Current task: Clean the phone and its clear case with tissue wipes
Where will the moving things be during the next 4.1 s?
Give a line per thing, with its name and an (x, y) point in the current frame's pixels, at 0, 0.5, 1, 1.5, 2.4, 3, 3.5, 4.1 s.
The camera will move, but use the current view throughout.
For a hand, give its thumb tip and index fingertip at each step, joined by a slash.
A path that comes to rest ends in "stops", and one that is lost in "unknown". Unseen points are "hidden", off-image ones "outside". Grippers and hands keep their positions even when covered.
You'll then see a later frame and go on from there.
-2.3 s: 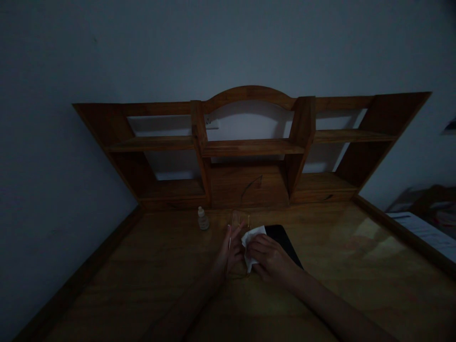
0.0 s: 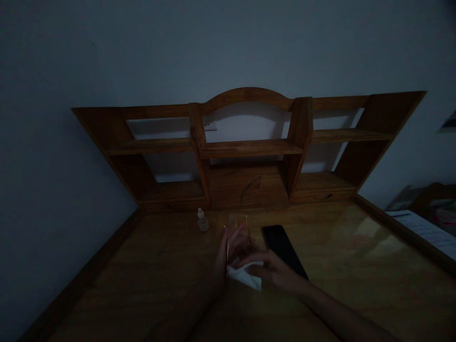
clear phone case: (238, 246) (236, 243) (246, 248) (247, 242) (251, 259) (250, 246) (245, 245) (248, 248)
white tissue wipe: (247, 275) (270, 224) (275, 221) (251, 232) (261, 223) (255, 228) (248, 239) (249, 240)
left hand: (230, 227)/(247, 226) (236, 234)/(246, 233) (248, 250)/(247, 231) (242, 239)/(245, 234) (245, 244)/(256, 237) (240, 239)/(248, 235) (239, 234)/(249, 232) (241, 238)/(248, 236)
right hand: (247, 270)/(239, 268) (275, 218)/(269, 214) (276, 225)/(273, 217) (254, 251)/(241, 234) (263, 235)/(256, 215) (257, 244)/(248, 224) (249, 260)/(239, 237) (249, 259)/(240, 235)

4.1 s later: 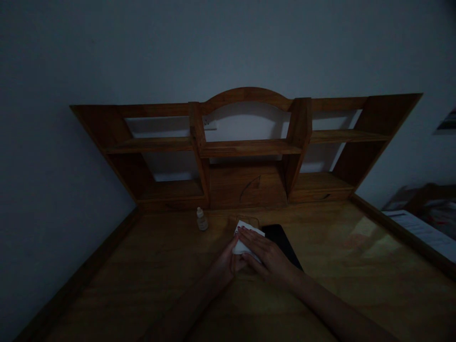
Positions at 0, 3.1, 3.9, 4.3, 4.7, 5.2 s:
white tissue wipe: (248, 238) (241, 240) (237, 257) (239, 263) (248, 265) (257, 253)
left hand: (240, 236)/(247, 235) (235, 233)/(245, 236) (234, 230)/(245, 226) (233, 230)/(245, 229) stops
right hand: (248, 258)/(239, 234) (247, 263)/(230, 248) (245, 277)/(227, 271) (249, 272)/(234, 272) (254, 260)/(244, 271) (265, 249)/(254, 258)

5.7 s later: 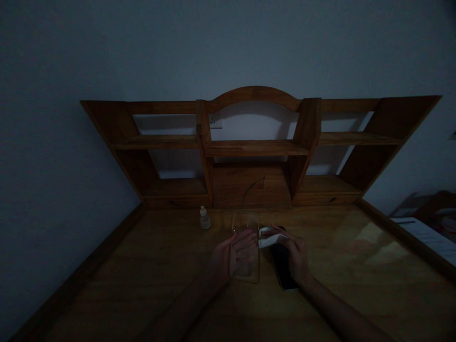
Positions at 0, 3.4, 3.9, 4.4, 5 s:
white tissue wipe: (271, 237) (241, 258) (243, 269) (241, 261) (242, 259)
left hand: (238, 233)/(249, 233) (238, 232)/(248, 229) (244, 242)/(248, 228) (238, 236)/(240, 226) (235, 235)/(243, 229)
right hand: (280, 235)/(267, 235) (246, 279)/(232, 272) (247, 290)/(237, 292) (243, 292)/(234, 285) (256, 274)/(244, 266)

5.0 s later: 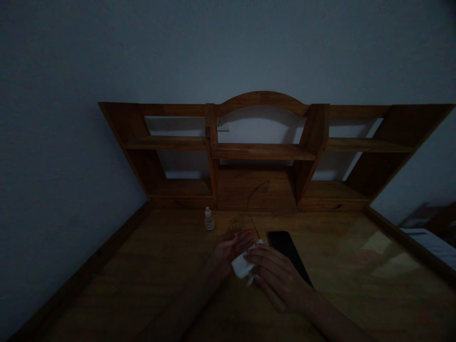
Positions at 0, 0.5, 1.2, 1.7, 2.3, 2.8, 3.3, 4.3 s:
clear phone case: (248, 247) (245, 245) (254, 273) (257, 274) (259, 270) (257, 260) (250, 247) (253, 251)
white tissue wipe: (247, 262) (257, 261) (270, 242) (275, 238) (266, 243) (262, 231) (253, 239) (262, 245)
left hand: (239, 238)/(248, 232) (241, 236)/(246, 231) (254, 250)/(258, 245) (254, 251)/(261, 244) (260, 259)/(267, 254) (252, 245)/(253, 242) (241, 232)/(253, 235) (244, 236)/(254, 235)
right hand: (261, 278)/(249, 269) (270, 262)/(258, 253) (283, 241)/(273, 231) (283, 228)/(275, 231) (275, 229)/(266, 232) (264, 248)/(253, 234) (256, 260)/(244, 243) (270, 243)/(261, 248)

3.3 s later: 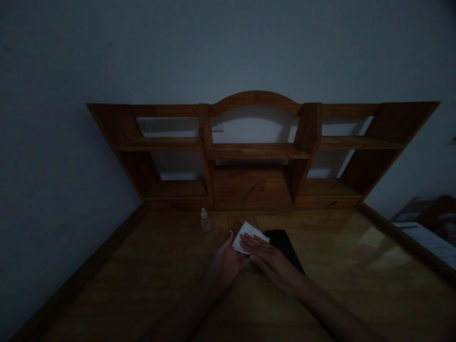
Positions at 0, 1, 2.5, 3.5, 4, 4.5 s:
clear phone case: (246, 247) (250, 251) (244, 239) (240, 240) (230, 231) (230, 232)
white tissue wipe: (249, 238) (258, 245) (247, 252) (264, 236) (252, 251) hidden
left hand: (237, 233)/(250, 235) (240, 236)/(250, 234) (238, 235)/(245, 229) (240, 242)/(240, 224) (236, 235)/(234, 219) (232, 232)/(233, 219)
right hand: (252, 260)/(240, 244) (266, 242)/(257, 248) (253, 269)/(236, 257) (271, 232)/(262, 230) (257, 243)/(249, 244) unknown

